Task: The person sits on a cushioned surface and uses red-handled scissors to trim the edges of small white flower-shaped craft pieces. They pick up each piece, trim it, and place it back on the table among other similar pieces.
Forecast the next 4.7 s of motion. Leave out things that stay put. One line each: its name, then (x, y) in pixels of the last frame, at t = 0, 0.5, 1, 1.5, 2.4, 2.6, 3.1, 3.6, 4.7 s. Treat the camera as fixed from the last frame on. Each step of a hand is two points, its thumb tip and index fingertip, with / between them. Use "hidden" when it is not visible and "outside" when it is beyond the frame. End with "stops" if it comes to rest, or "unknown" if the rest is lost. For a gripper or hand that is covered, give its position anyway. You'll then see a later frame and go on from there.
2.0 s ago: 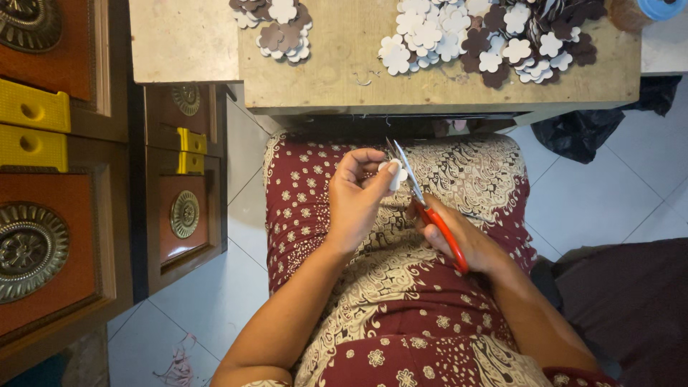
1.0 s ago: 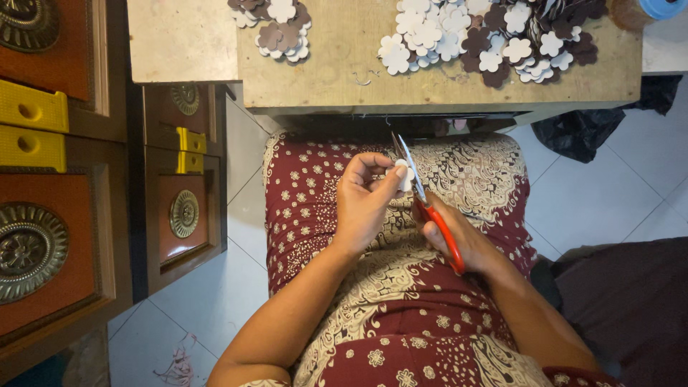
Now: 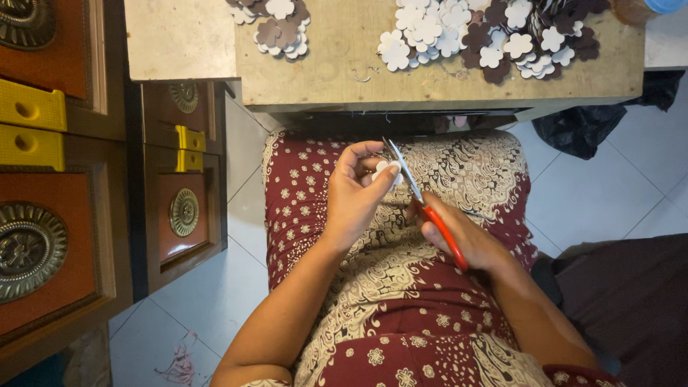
right hand: (425, 226)/(413, 215) (425, 229)/(415, 213) (426, 230)/(420, 220) (428, 230)/(425, 225) (430, 226)/(420, 220) (430, 226)/(421, 223) (426, 225)/(414, 210) (425, 227)/(415, 212) (432, 222)/(422, 221)

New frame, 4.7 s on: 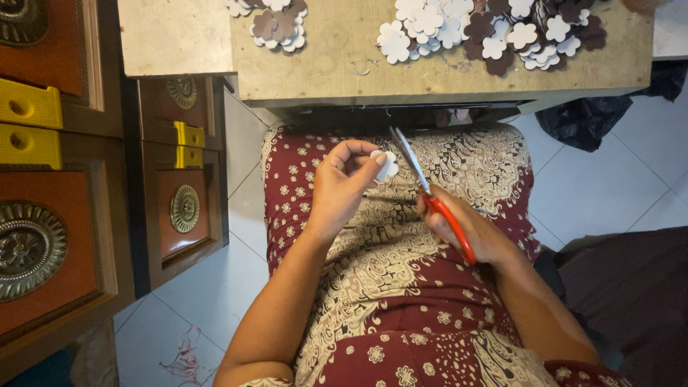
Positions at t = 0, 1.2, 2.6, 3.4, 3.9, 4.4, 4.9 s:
red-handled scissors: (428, 192) (423, 194) (428, 178) (423, 178) (420, 188) stops
white and brown flower cutout: (384, 164) (399, 167) (388, 149) (378, 146) (382, 150) (381, 151) (377, 147)
left hand: (381, 160)/(376, 151) (396, 161)/(392, 156) (379, 150)/(378, 144) (376, 149)/(371, 126) (380, 154)/(378, 134) (378, 151)/(374, 141) (376, 151)/(371, 129)
right hand: (433, 218)/(423, 217) (429, 219)/(420, 213) (432, 191)/(422, 206) (426, 191)/(420, 205) (432, 207)/(413, 209) (428, 207)/(411, 207) (424, 208)/(410, 205)

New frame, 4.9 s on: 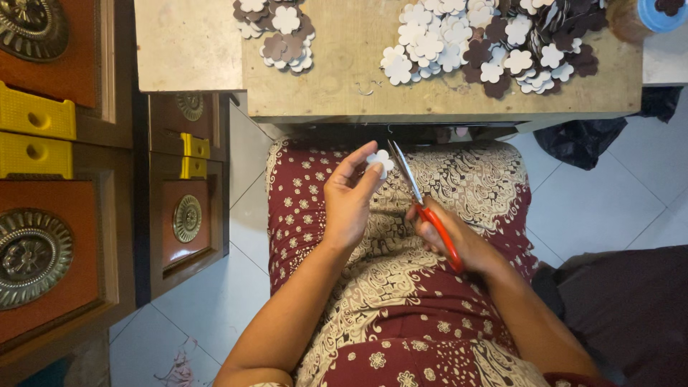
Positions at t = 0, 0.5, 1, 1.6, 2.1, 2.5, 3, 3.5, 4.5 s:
white and brown flower cutout: (380, 163) (382, 170) (381, 171) (382, 173) (389, 181) (387, 181) (386, 181) (378, 180) (364, 191)
left hand: (378, 167)/(374, 146) (375, 166)/(366, 163) (377, 169)/(377, 153) (377, 168)/(373, 162) (384, 173)/(381, 169) (385, 175)/(379, 170) (385, 173)/(379, 169) (381, 175)/(370, 162) (366, 188)/(356, 151)
right hand: (424, 224)/(411, 220) (414, 230)/(412, 217) (403, 231)/(435, 201) (403, 235)/(429, 205) (404, 229)/(440, 207) (407, 224)/(443, 206) (406, 223)/(443, 204) (406, 228)/(446, 208) (415, 232)/(449, 216)

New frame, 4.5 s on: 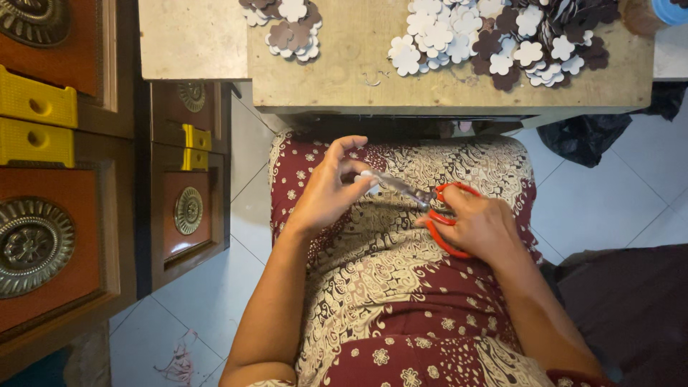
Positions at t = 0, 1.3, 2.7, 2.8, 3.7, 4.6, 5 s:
red-handled scissors: (425, 201) (424, 196) (427, 196) (427, 196) (428, 199) (426, 200) (438, 196)
white and brown flower cutout: (370, 183) (375, 163) (371, 167) (370, 167) (365, 168) (359, 166) (361, 163)
left hand: (372, 180)/(362, 142) (384, 162)/(371, 148) (380, 169)/(366, 144) (377, 170)/(365, 144) (375, 169)/(370, 154) (370, 171)/(364, 148) (366, 159)/(363, 149)
right hand: (420, 225)/(454, 210) (411, 220)/(438, 198) (413, 219)/(452, 203) (414, 219)/(452, 202) (416, 220)/(439, 209) (414, 223)/(451, 207) (424, 210)/(432, 215)

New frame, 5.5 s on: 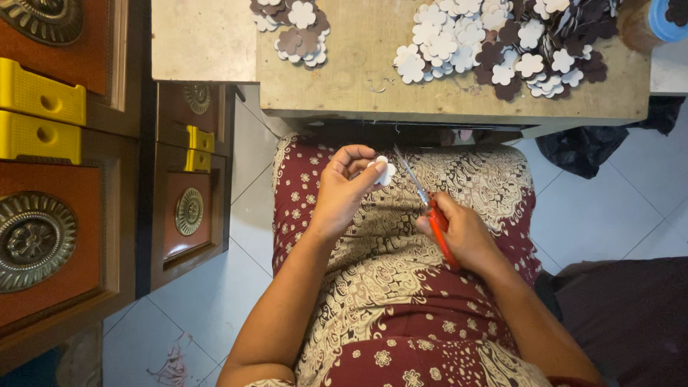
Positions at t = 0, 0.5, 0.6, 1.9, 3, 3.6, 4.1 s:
left hand: (377, 164)/(372, 155) (379, 166)/(372, 154) (380, 165)/(371, 151) (390, 174)/(382, 161) (381, 164)/(384, 153) stops

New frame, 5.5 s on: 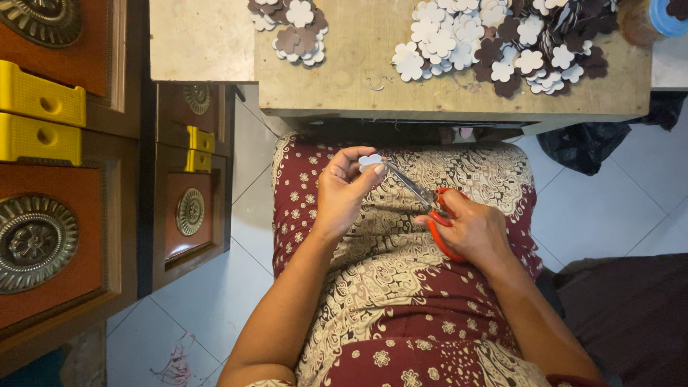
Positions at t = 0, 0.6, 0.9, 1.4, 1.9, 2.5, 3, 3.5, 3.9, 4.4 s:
white and brown flower cutout: (372, 164) (380, 171) (382, 171) (387, 172) (390, 173) (392, 176) (392, 177) (386, 180) (386, 180) (380, 183)
left hand: (378, 168)/(372, 152) (376, 162)/(380, 158) (380, 164)/(382, 158) (383, 165)/(383, 158) (385, 165)/(385, 159) (386, 170)/(386, 163) (386, 171)/(386, 164) (384, 172)/(384, 166) stops

